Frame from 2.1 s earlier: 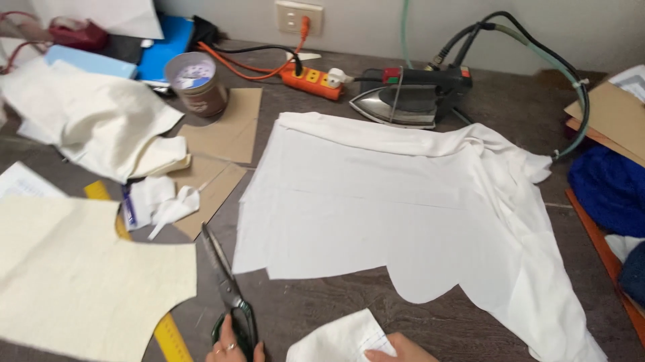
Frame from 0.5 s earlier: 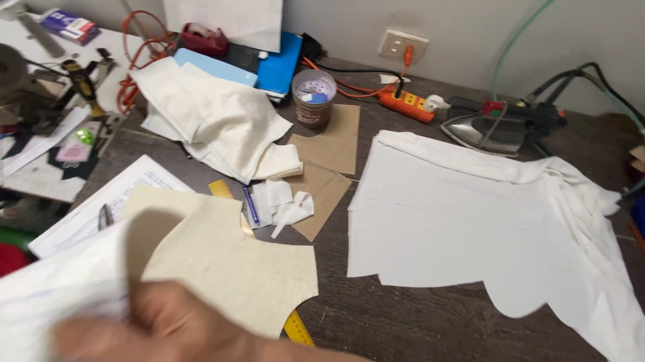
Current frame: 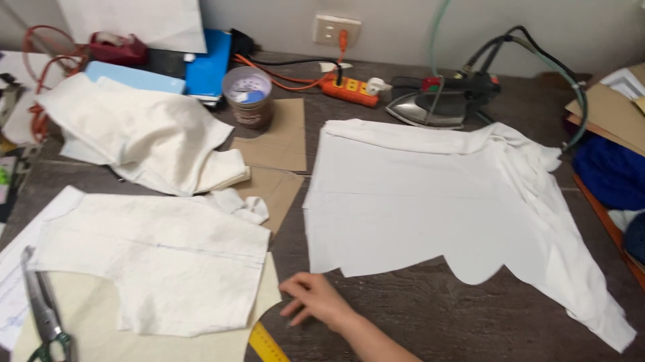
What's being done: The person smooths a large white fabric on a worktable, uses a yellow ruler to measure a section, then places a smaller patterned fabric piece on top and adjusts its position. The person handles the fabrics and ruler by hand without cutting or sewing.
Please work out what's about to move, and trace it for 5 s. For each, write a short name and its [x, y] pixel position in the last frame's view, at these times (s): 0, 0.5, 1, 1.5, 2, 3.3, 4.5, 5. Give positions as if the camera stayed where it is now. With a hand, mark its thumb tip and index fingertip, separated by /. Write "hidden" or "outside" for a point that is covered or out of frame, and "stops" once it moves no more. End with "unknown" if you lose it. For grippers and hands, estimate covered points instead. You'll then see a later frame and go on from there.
large white fabric: [443, 201] [443, 201] [443, 201] [443, 201] [443, 201] [453, 265] stops
right hand: [287, 284]/[283, 290] [542, 290]/[536, 288] [542, 297]/[539, 275] [542, 293]/[536, 268] [544, 285]/[533, 264] [570, 349]/[565, 329] [520, 239]/[520, 216] [518, 286]/[520, 259]

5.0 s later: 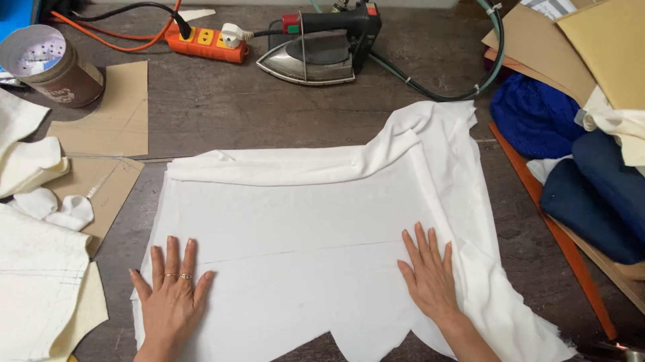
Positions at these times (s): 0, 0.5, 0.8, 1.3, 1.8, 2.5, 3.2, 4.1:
large white fabric: [333, 246] [333, 246] [329, 243] [327, 240] [327, 240] [330, 234] [319, 215] [325, 211]
left hand: [212, 277]/[192, 241] [193, 262]/[169, 230] [167, 248]/[142, 221] [259, 257]/[237, 225] [239, 266]/[211, 234] [222, 185]/[223, 167] [207, 135]/[207, 131] [190, 198]/[175, 170]
right hand: [402, 263]/[405, 232] [400, 242]/[405, 211] [384, 218]/[387, 189] [371, 220]/[373, 193] [383, 223]/[385, 195] [443, 160]/[436, 152] [384, 128]/[381, 123] [441, 147]/[438, 139]

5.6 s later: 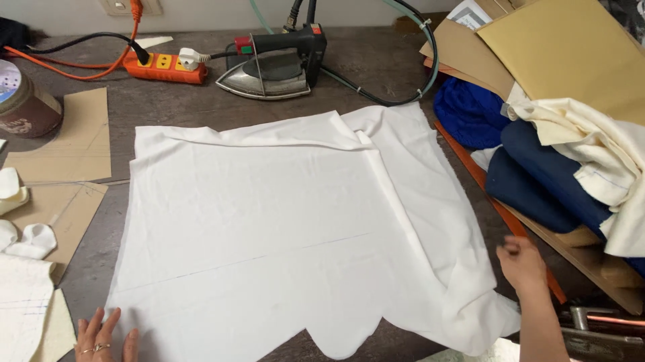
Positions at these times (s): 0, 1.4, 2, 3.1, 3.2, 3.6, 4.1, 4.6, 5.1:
large white fabric: [307, 231] [296, 221] [297, 225] [306, 233] stops
left hand: [133, 327]/[114, 311] [220, 226]/[201, 196] [220, 226]/[201, 196] [171, 296]/[142, 268] [152, 306]/[118, 279] outside outside outside outside
right hand: [497, 246]/[500, 240] [436, 175]/[429, 172] [435, 167]/[428, 163] [363, 243]/[366, 215] [358, 242]/[362, 213] [246, 270]/[240, 250] [94, 352]/[93, 352] outside outside

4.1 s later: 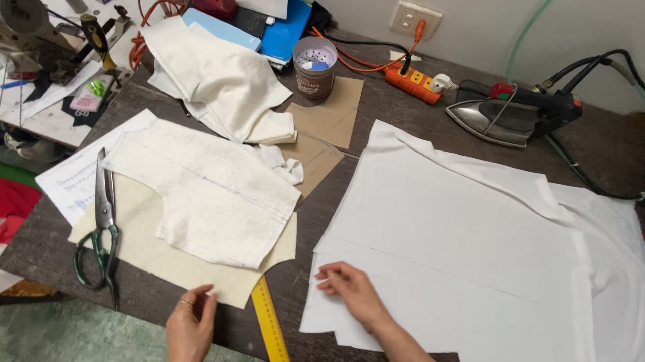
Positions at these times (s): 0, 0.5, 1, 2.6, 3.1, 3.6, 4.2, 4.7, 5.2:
yellow ruler: [268, 316] [268, 316] [261, 291] outside [393, 319] [426, 287] [427, 284] stops
left hand: [211, 297]/[209, 287] [208, 264]/[209, 259] [229, 292]/[229, 293] [244, 310]/[249, 306] [275, 259]/[270, 261] [312, 249]/[308, 251] stops
right hand: [329, 273]/[320, 272] [315, 285]/[308, 287] [257, 330]/[261, 296] outside outside [563, 329]/[565, 331] [557, 321]/[555, 321] stops

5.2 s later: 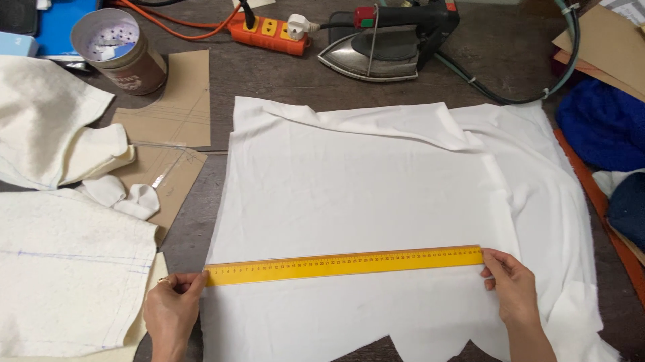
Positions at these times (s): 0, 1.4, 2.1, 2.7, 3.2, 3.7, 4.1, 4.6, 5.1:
left hand: [202, 274]/[200, 283] [202, 276]/[197, 287] [200, 275]/[193, 284] [201, 275]/[194, 286] [201, 280]/[198, 277] [205, 292]/[211, 275] stops
right hand: [486, 253]/[483, 252] [486, 259]/[480, 257] [484, 257]/[479, 255] [483, 258]/[479, 254] [401, 267]/[394, 263] [261, 330]/[251, 325] [262, 325]/[252, 321] [259, 326]/[252, 325] [274, 321]/[267, 319]

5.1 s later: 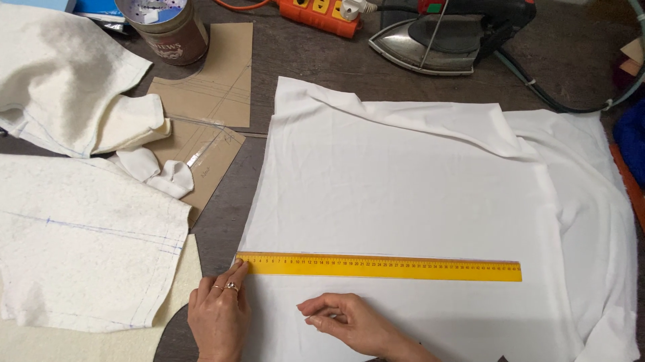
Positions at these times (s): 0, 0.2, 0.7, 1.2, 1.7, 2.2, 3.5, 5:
yellow ruler: [379, 267] [379, 268] [379, 267] [378, 267] [376, 267] [373, 266] [367, 266] [364, 266]
right hand: [311, 319]/[302, 316] [312, 321]/[304, 319] [323, 320]/[313, 318] [334, 321]/[324, 318] [349, 320]/[339, 316] [366, 314]/[355, 312] [402, 305]/[389, 302] [456, 300]/[440, 301]

